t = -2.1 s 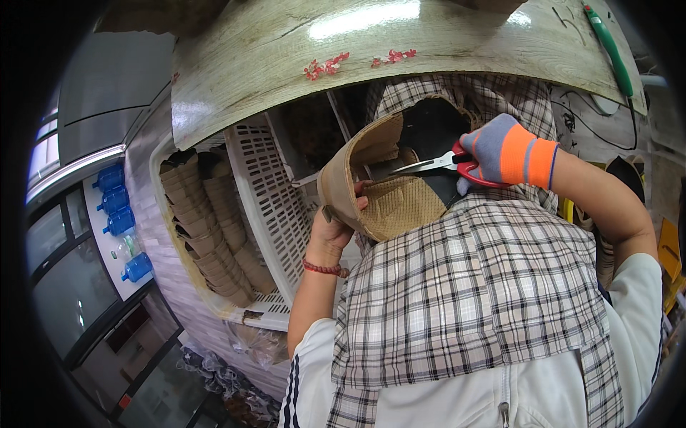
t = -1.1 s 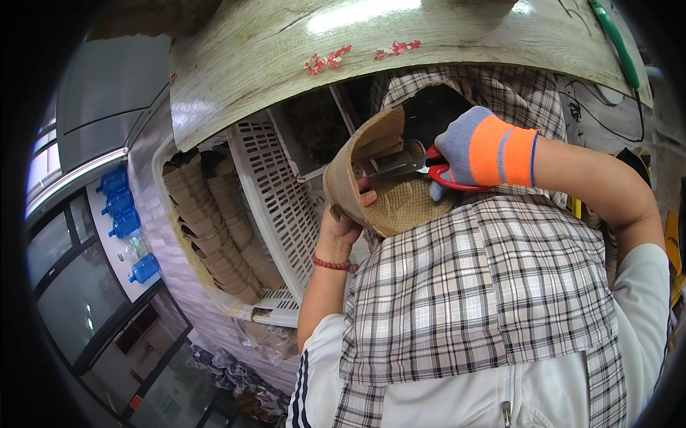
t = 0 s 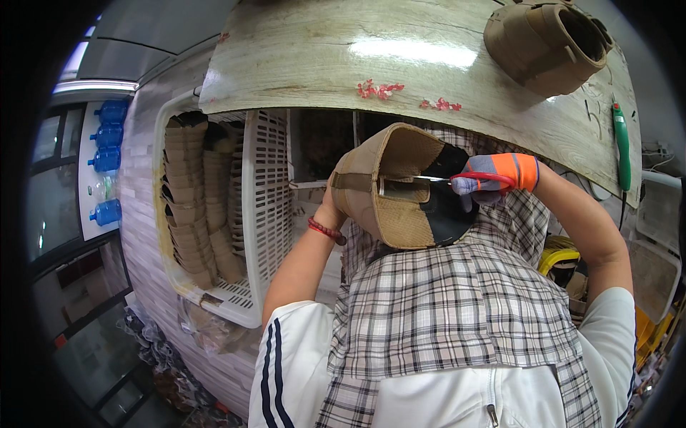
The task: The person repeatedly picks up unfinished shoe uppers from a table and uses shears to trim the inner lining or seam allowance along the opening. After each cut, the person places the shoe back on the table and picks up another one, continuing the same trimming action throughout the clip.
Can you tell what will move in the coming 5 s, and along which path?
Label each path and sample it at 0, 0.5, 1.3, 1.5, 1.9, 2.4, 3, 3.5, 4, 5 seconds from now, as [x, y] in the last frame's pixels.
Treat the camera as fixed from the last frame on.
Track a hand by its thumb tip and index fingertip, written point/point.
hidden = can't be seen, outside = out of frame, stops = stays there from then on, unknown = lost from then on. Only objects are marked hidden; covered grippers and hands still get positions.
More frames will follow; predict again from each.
red-handled shears: [450, 180] [436, 180] [426, 193] [462, 207] [470, 200] [484, 188] [495, 186] [494, 188] [526, 187] [470, 173]
tan shoe upper: [399, 186] [395, 189] [382, 192] [386, 191] [388, 175] [313, 71] [524, 35] [530, 53] stops
tan shoe upper: hidden hidden hidden hidden hidden outside outside outside [402, 67] [399, 182]
left hand: [355, 164]/[367, 152] [365, 160]/[368, 152] [345, 159]/[353, 148] [348, 159]/[357, 150] [369, 152]/[372, 146] [321, 43]/[350, 13] [587, 23]/[610, 49] outside outside/[314, 14] [365, 183]/[361, 163]
right hand: [453, 184]/[472, 213] [435, 178]/[464, 216] [413, 207]/[456, 213] [463, 219]/[481, 236] [470, 214]/[486, 232] [486, 197]/[468, 216] [501, 197]/[475, 211] [504, 199]/[477, 211] [517, 197]/[507, 188] [483, 190]/[487, 169]

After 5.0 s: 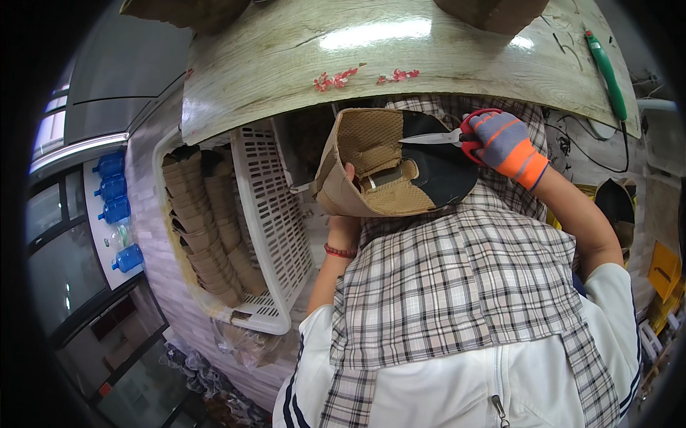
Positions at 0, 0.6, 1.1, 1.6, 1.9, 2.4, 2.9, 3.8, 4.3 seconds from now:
red-handled shears: [454, 137] [412, 134] [416, 137] [443, 146] [423, 182] [404, 184] [438, 189] [442, 179] [427, 182]
tan shoe upper: [388, 163] [389, 161] [390, 163] [382, 175] [377, 185] [378, 188] [385, 187] [387, 191] [385, 193]
left hand: [353, 172]/[346, 154] [343, 158]/[344, 138] [345, 158]/[348, 138] [335, 168]/[344, 153] [352, 213]/[353, 204] [351, 214]/[358, 201] [355, 214]/[356, 200] [360, 217]/[363, 198] [363, 217]/[363, 199]
right hand: [473, 151]/[471, 128] [432, 138]/[427, 120] [435, 141]/[430, 122] [455, 156]/[455, 137] [441, 188]/[436, 170] [421, 185]/[417, 169] [457, 194]/[452, 173] [455, 192]/[456, 163] [440, 218]/[447, 166]

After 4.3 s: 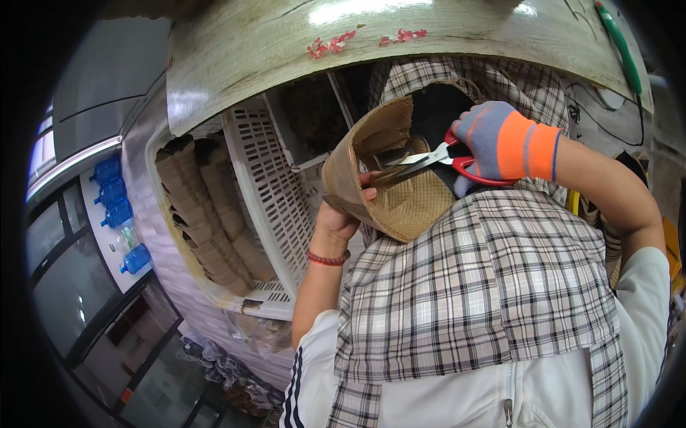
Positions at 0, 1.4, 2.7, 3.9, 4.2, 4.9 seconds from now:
red-handled shears: [442, 153] [453, 125] [417, 135] [500, 139] [497, 123] [503, 126]
tan shoe upper: [394, 166] [397, 143] [388, 155] [332, 146] hidden hidden
left hand: [373, 195]/[371, 174] [352, 132]/[355, 118] [328, 138]/[336, 119] [287, 170]/[281, 135] unknown
right hand: [458, 192]/[462, 134] [460, 115]/[488, 154] [410, 151]/[461, 151] [502, 166]/[504, 152] [497, 141]/[494, 138] [507, 147]/[498, 143]

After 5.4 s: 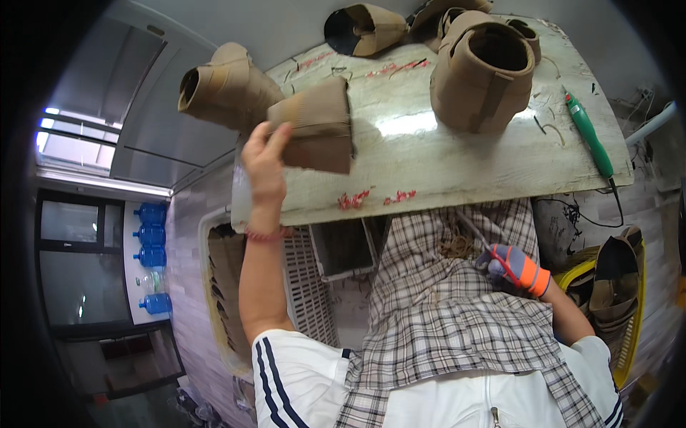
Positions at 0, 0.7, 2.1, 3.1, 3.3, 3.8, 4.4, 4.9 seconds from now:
red-handled shears: [489, 248] [451, 249] [425, 245] [452, 265] [431, 275] [413, 280] [427, 272] [410, 278]
tan shoe upper: [313, 126] [401, 273] [399, 275] [394, 280] stops
left hand: [287, 127]/[291, 122] [349, 283]/[363, 278] [355, 263]/[364, 247] [376, 306]/[372, 295] stops
right hand: [487, 267]/[482, 263] [464, 255]/[462, 238] [442, 246]/[438, 231] [464, 272]/[462, 258] [444, 276]/[440, 262] [429, 281]/[426, 268] [438, 279]/[436, 259] [426, 277]/[428, 263]

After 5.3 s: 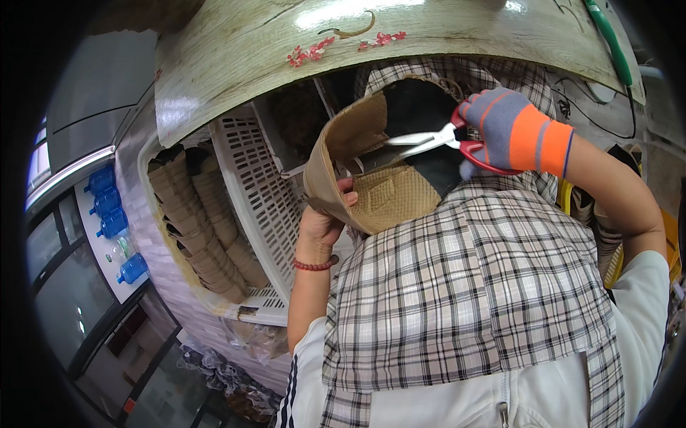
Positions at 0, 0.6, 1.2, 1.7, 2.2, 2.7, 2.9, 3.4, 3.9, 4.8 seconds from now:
red-handled shears: [447, 136] [444, 151] [407, 164] [428, 143] [390, 129] [396, 142] [403, 141] [443, 130] [435, 121] [459, 127]
tan shoe upper: [381, 158] [380, 161] [375, 162] [377, 157] [374, 155] [373, 154] [373, 150] [385, 139] [389, 142] [228, 46]
left hand: [354, 199]/[350, 181] [355, 200]/[354, 179] [354, 200]/[349, 181] [328, 173]/[329, 157] [317, 144]/[317, 126] [317, 144]/[317, 126] [317, 141]/[317, 124] [326, 134]/[337, 121] [350, 145]/[348, 125] [141, 75]/[160, 27]
right hand: [463, 151]/[464, 119] [459, 172]/[469, 144] [424, 179]/[439, 157] [438, 156]/[463, 150] [385, 146]/[442, 157] [393, 169]/[438, 151] [406, 178]/[443, 149] [457, 104]/[474, 166] [435, 125]/[467, 146] [464, 159]/[468, 129]

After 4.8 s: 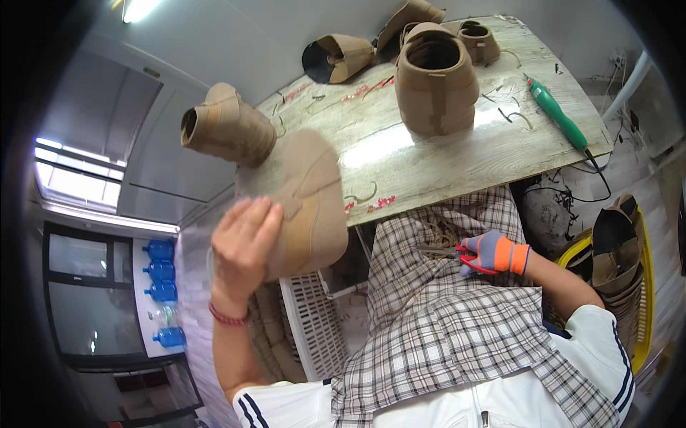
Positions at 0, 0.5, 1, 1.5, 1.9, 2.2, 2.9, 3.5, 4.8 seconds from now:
red-handled shears: [456, 251] [453, 254] [458, 253] [477, 235] [450, 233] [446, 244] [422, 242] [416, 244] [425, 238]
tan shoe upper: [303, 209] [440, 67] [446, 128] [446, 128] [446, 128] [446, 128] [446, 128] [446, 128] hidden
tan shoe upper: [212, 123] [212, 123] [212, 123] [174, 146] [401, 264] [404, 267] [407, 266] [408, 268] [409, 272]
left hand: [272, 225]/[280, 206] [454, 32]/[469, 40] [204, 125]/[174, 121] [133, 173]/[138, 157] [334, 273]/[350, 270] [344, 283]/[364, 278] [376, 268]/[370, 253] [365, 270]/[367, 251] [363, 266]/[371, 251]
right hand: [459, 275]/[465, 252] [452, 272]/[456, 252] [457, 275]/[460, 251] [471, 255]/[474, 233] [465, 239]/[460, 220] [462, 249]/[456, 232] [439, 243]/[432, 226] [431, 243]/[426, 229] [444, 234]/[435, 221]

